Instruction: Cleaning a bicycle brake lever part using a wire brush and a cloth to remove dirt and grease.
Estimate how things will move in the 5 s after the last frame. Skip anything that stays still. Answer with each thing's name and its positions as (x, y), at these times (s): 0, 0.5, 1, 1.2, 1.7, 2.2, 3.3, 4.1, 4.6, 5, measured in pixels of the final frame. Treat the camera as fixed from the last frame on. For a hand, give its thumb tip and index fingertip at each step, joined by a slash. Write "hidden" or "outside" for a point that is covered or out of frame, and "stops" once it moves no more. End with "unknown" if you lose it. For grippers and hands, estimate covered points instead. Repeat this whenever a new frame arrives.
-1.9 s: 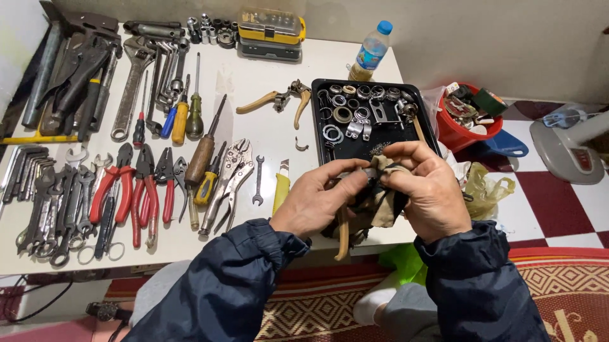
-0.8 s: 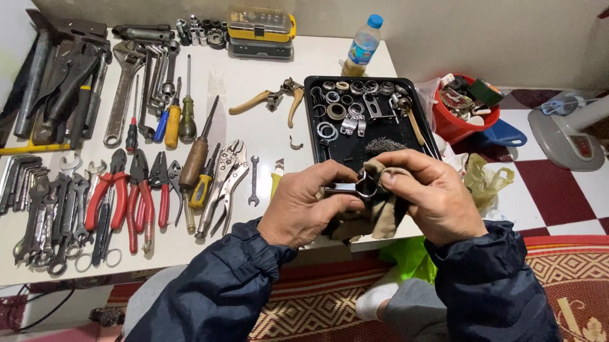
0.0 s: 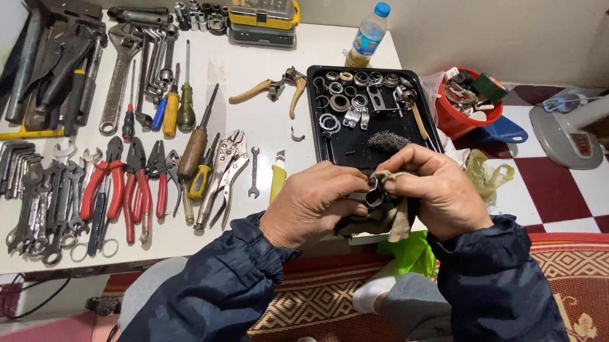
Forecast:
brake lever with tan handle and metal clamp: (369, 196) (372, 198) (370, 197) (369, 186) (357, 177) (322, 165) (342, 208) (346, 216) (355, 193) (346, 211)
black and tan cloth: (392, 209) (399, 210) (393, 213) (396, 208) (383, 210) (395, 185) (377, 185) (385, 188) (402, 173) (378, 182)
left hand: (368, 207)/(372, 191) (369, 209)/(375, 189) (369, 207)/(374, 188) (370, 200)/(370, 178) (382, 185)/(361, 149) (297, 131)/(330, 127) (349, 168)/(360, 178) (353, 176)/(359, 182) (344, 161)/(359, 176) (349, 172)/(363, 179)
right hand: (384, 189)/(384, 172) (388, 177)/(383, 167) (381, 179)/(377, 168) (394, 164)/(387, 155) (382, 165)/(384, 158) (455, 141)/(430, 131) (369, 196)/(367, 161) (373, 196)/(378, 167) (405, 171)/(415, 137) (372, 195)/(373, 153)

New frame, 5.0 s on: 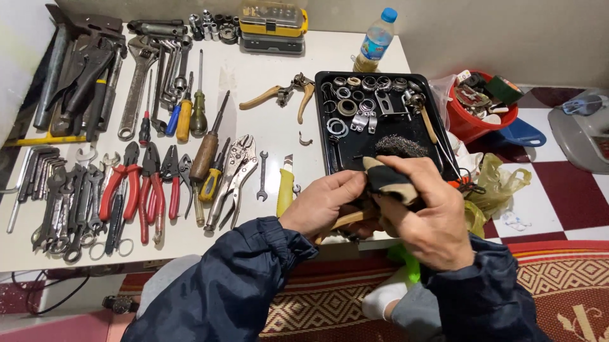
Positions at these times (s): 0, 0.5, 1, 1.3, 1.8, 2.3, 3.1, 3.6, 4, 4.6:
brake lever with tan handle and metal clamp: (356, 217) (356, 221) (370, 205) (370, 210) (382, 215) (381, 216) (380, 222) (375, 229) (379, 221) (381, 203)
black and tan cloth: (388, 188) (388, 193) (413, 176) (401, 183) (412, 187) (411, 188) (410, 192) (401, 202) (410, 192) (414, 181)
left hand: (359, 178)/(374, 185) (364, 186)/(371, 182) (361, 172)/(361, 177) (363, 175)/(365, 179) (372, 190)/(374, 182) (368, 191)/(368, 185) (370, 211)/(370, 184) (365, 215)/(373, 200) (368, 209)/(377, 194) (376, 218)/(379, 186)
right hand: (382, 201)/(382, 159) (385, 208)/(387, 164) (398, 177)/(408, 144) (392, 186)/(386, 162) (397, 188)/(397, 173) (389, 192)/(393, 173) (396, 193)/(401, 179) (392, 217)/(382, 188) (401, 189)/(394, 166) (402, 174)/(409, 162)

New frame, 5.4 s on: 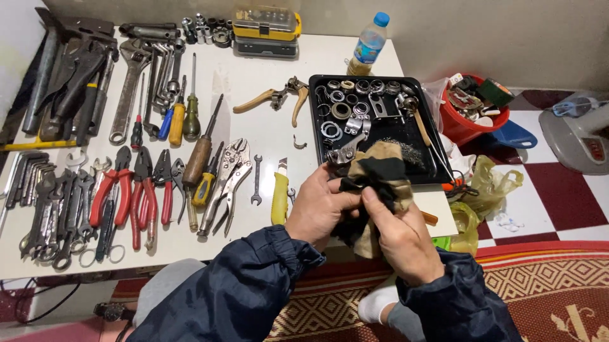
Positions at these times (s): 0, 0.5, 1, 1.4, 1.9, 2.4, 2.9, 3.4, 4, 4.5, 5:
brake lever with tan handle and metal clamp: (344, 159) (345, 156) (337, 158) (338, 160) (340, 164) (356, 171) (350, 180) (354, 202) (361, 198) (366, 192) (356, 203)
black and tan cloth: (375, 188) (378, 198) (380, 197) (376, 197) (396, 190) (419, 172) (391, 174) (393, 185) (395, 183) (417, 180) (388, 189)
left hand: (366, 195)/(353, 166) (370, 178)/(359, 190) (369, 174)/(360, 184) (361, 171)/(355, 190) (375, 186)/(365, 185) (365, 191)/(361, 193) (368, 203)/(360, 195) (358, 170)/(362, 160) (360, 170)/(365, 163) (363, 172)/(365, 161) (362, 177)/(359, 164)
right hand: (371, 194)/(354, 191) (379, 183)/(385, 164) (387, 181)/(388, 168) (386, 193)/(382, 173) (424, 168)/(421, 147) (442, 154)/(437, 133) (380, 165)/(392, 143) (389, 172)/(399, 153) (376, 181)/(388, 161) (403, 167)/(426, 151) (375, 191)/(376, 174)

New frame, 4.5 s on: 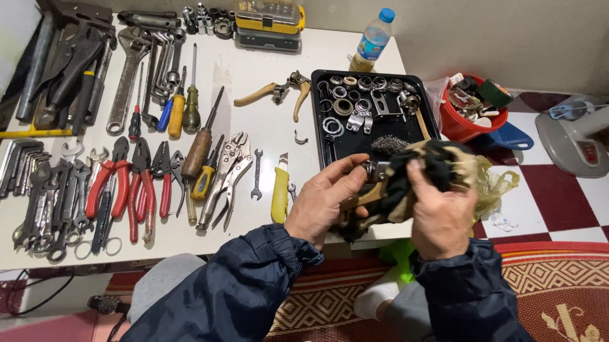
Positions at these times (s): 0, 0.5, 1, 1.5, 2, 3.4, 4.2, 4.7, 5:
brake lever with tan handle and metal clamp: (367, 190) (357, 200) (357, 201) (358, 198) (362, 199) (368, 186) (367, 184) (371, 182) (376, 185)
black and tan cloth: (419, 179) (390, 187) (392, 191) (394, 192) (391, 196) (413, 190) (396, 199) (411, 197) (435, 178)
left hand: (365, 170)/(366, 159) (364, 174)/(361, 162) (366, 176)/(365, 161) (366, 183)/(364, 165) (365, 185)/(364, 174) (373, 182)/(370, 160) (371, 192)/(368, 167) (375, 198)/(367, 164) (381, 201)/(371, 164)
right hand: (406, 165)/(429, 150) (376, 188)/(379, 171) (375, 193)/(379, 167) (373, 195)/(376, 182) (381, 198)/(379, 181) (408, 212)/(419, 162) (371, 201)/(382, 186) (384, 202)/(395, 192) (464, 157)/(431, 152)

